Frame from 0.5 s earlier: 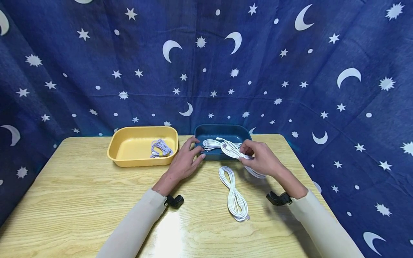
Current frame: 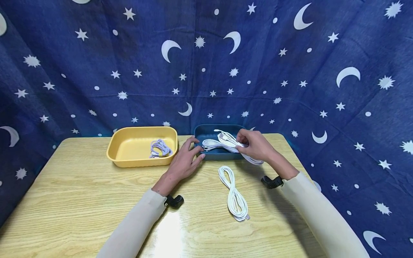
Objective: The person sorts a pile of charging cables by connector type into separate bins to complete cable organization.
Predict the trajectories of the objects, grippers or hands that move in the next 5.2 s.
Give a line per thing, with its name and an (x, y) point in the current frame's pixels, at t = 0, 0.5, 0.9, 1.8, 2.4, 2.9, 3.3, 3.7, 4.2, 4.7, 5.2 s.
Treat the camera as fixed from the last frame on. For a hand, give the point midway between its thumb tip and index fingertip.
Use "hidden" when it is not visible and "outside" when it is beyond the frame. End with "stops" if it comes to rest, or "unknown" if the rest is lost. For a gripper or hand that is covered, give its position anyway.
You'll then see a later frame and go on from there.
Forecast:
coiled white charging cable: (239, 146) (234, 142) (231, 139) (225, 138) stops
right hand: (238, 145) (232, 140) (229, 137) (222, 137) (223, 135) (228, 139) (230, 146) (230, 153) (232, 160) (234, 168) (236, 177)

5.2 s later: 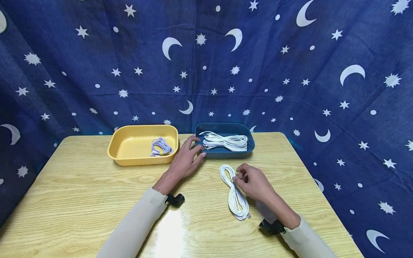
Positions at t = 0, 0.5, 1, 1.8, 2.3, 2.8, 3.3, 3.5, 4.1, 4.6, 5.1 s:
coiled white charging cable: (234, 190) (233, 190) (233, 190) (234, 190) (236, 188) (238, 185) (241, 182) (241, 179) (241, 171) (240, 164) (238, 154)
right hand: (237, 176) (234, 182) (233, 182) (234, 182) (235, 182) (235, 180) (236, 176) (235, 174) (236, 168) (237, 161) (236, 154)

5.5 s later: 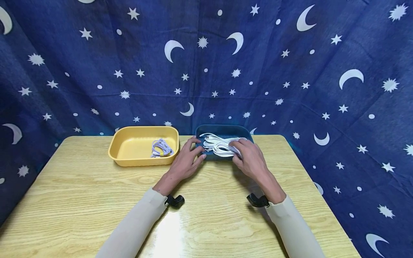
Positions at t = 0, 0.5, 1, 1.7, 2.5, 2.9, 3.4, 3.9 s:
coiled white charging cable: (236, 151) (233, 147) (230, 144) (227, 144) stops
right hand: (234, 150) (230, 144) (226, 141) (224, 141) (225, 142) (226, 144) (233, 147) (237, 153)

